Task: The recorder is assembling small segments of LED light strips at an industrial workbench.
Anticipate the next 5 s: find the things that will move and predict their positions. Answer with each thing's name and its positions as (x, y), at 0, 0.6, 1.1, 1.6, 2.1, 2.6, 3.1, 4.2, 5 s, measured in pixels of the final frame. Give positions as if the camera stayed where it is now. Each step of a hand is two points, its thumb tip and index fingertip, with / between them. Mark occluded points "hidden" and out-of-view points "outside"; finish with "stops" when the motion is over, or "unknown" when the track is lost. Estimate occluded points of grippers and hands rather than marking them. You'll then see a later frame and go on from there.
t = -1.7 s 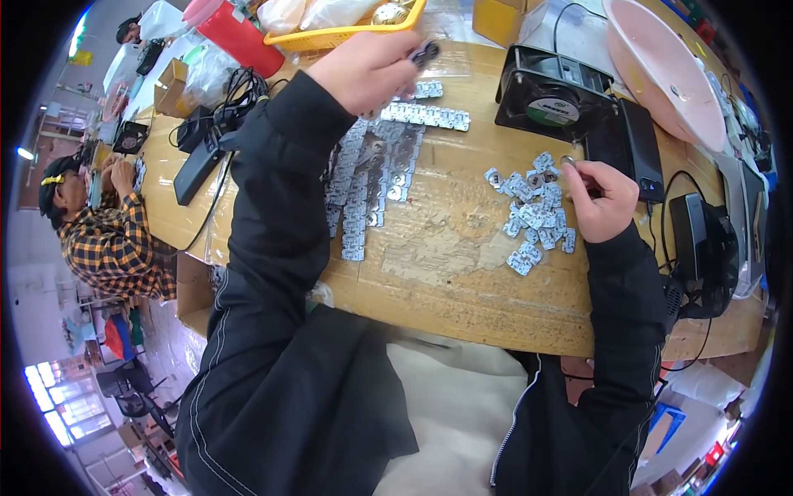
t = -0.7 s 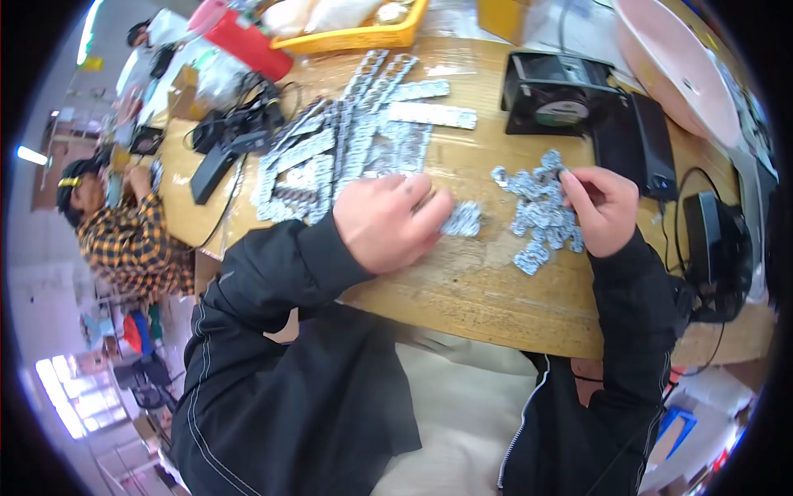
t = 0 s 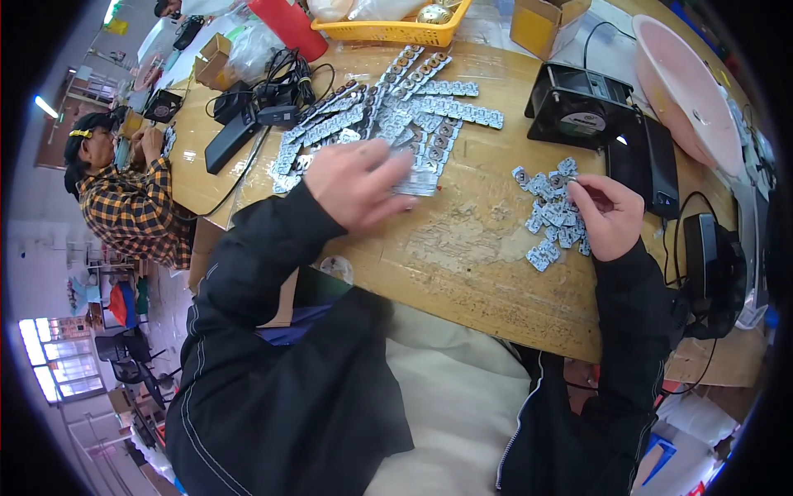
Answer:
white LED circuit board strip: (396, 181) (542, 167) (550, 181) (548, 172) (539, 147) (549, 178) (543, 189) (542, 198) (542, 186)
silver coin cell battery: (572, 182) (586, 181) (577, 196) (592, 181) (585, 184) (590, 183) (581, 191) hidden hidden
left hand: (410, 199)/(408, 165) (546, 190)/(564, 169) (534, 191)/(560, 178) (549, 183)/(566, 148) (541, 143)/(531, 128) (550, 188)/(559, 168) (553, 203)/(548, 190) (555, 208)/(554, 198) (550, 192)/(559, 185)
right hand: (577, 186)/(575, 182) (594, 183)/(588, 171) (583, 198)/(577, 183) (593, 187)/(587, 175) (590, 188)/(585, 177) (597, 186)/(594, 175) (585, 194)/(580, 184) (579, 213)/(571, 195) (584, 201)/(577, 188)

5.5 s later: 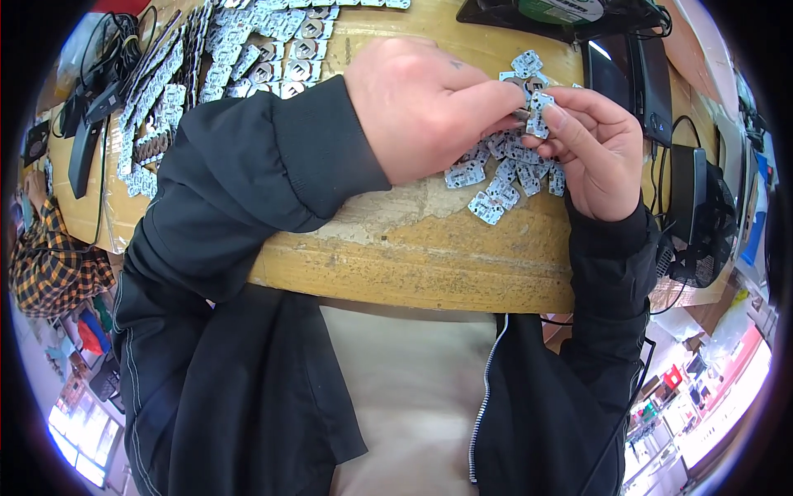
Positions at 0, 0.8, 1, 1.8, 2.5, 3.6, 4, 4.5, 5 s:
white LED circuit board strip: (508, 117) (498, 104) (499, 102) (513, 99) (485, 116) (492, 117) (487, 117) (493, 104) (487, 104)
silver coin cell battery: hidden hidden hidden hidden (582, 93) (539, 114) (522, 123) hidden hidden
right hand: (555, 112)/(540, 88) (546, 114)/(538, 91) (544, 113)/(535, 90) (558, 107)/(544, 81) (588, 100)/(584, 78) (557, 125)/(552, 106) (535, 133)/(526, 105) (551, 121)/(540, 96) (558, 119)/(544, 97)

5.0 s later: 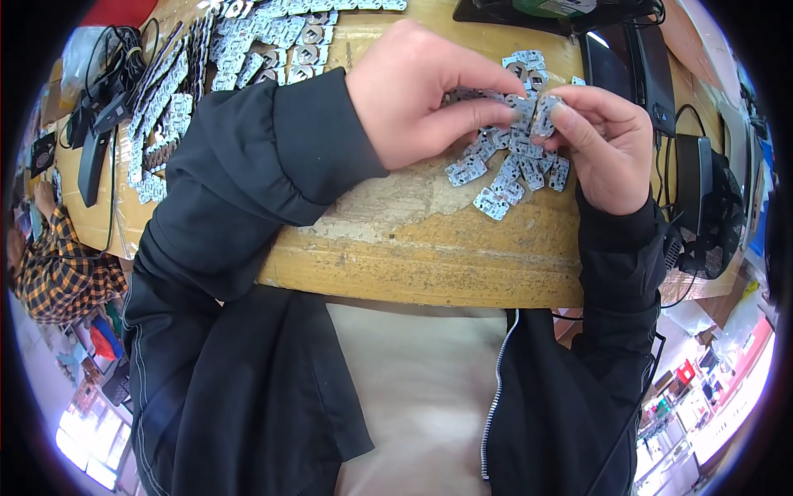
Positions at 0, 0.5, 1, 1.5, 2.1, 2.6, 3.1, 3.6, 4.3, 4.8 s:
white LED circuit board strip: (486, 102) (511, 108) (506, 106) (508, 108) (486, 99) (489, 108) (492, 113) (485, 107) (490, 121) (512, 124)
silver coin cell battery: hidden hidden hidden hidden hidden (550, 108) (540, 121) (531, 117) (525, 116) (521, 119)
small white LED board segment: (545, 115) (542, 107) (533, 106) (535, 109) (551, 100) (537, 92) hidden hidden hidden hidden
left hand: (494, 113)/(513, 100) (481, 112)/(513, 97) (475, 103)/(511, 88) (482, 111)/(511, 96) (495, 104)/(524, 89) (505, 121)/(518, 114) (506, 132)/(519, 117) (501, 117)/(515, 96) (476, 118)/(500, 107) (473, 128)/(494, 113)
right hand: (558, 113)/(543, 91) (555, 109)/(543, 85) (546, 110)/(534, 86) (549, 108)/(537, 86) (566, 101)/(552, 81) (561, 101)/(553, 87) (547, 131)/(543, 114) (540, 129)/(533, 113) (552, 136)/(543, 104) (534, 142)/(536, 104)

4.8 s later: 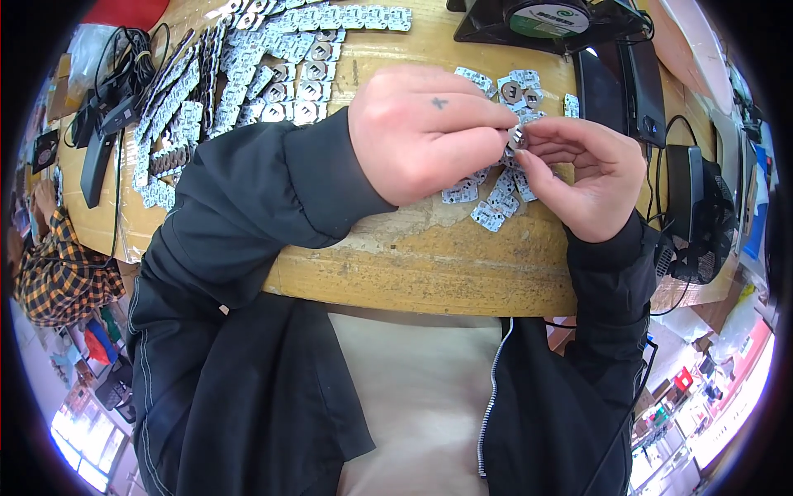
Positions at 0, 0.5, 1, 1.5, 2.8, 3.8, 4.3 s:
white LED circuit board strip: (508, 141) (509, 157) (511, 176) (513, 167) (490, 115) (510, 132) (507, 126)
silver coin cell battery: (517, 136) (521, 147) (518, 167) (519, 161) hidden hidden hidden
left hand: (471, 145)/(491, 132) (470, 152)/(492, 139) (465, 171)/(496, 157) (474, 164)/(496, 154) (500, 125)/(503, 118) (475, 128)/(496, 121) (473, 127)/(489, 121)
right hand: (528, 158)/(530, 122) (531, 158)/(530, 125) (524, 184)/(516, 141) (533, 165)/(521, 138) (538, 134)/(534, 112) (543, 127)/(526, 115) (537, 125)/(519, 114)

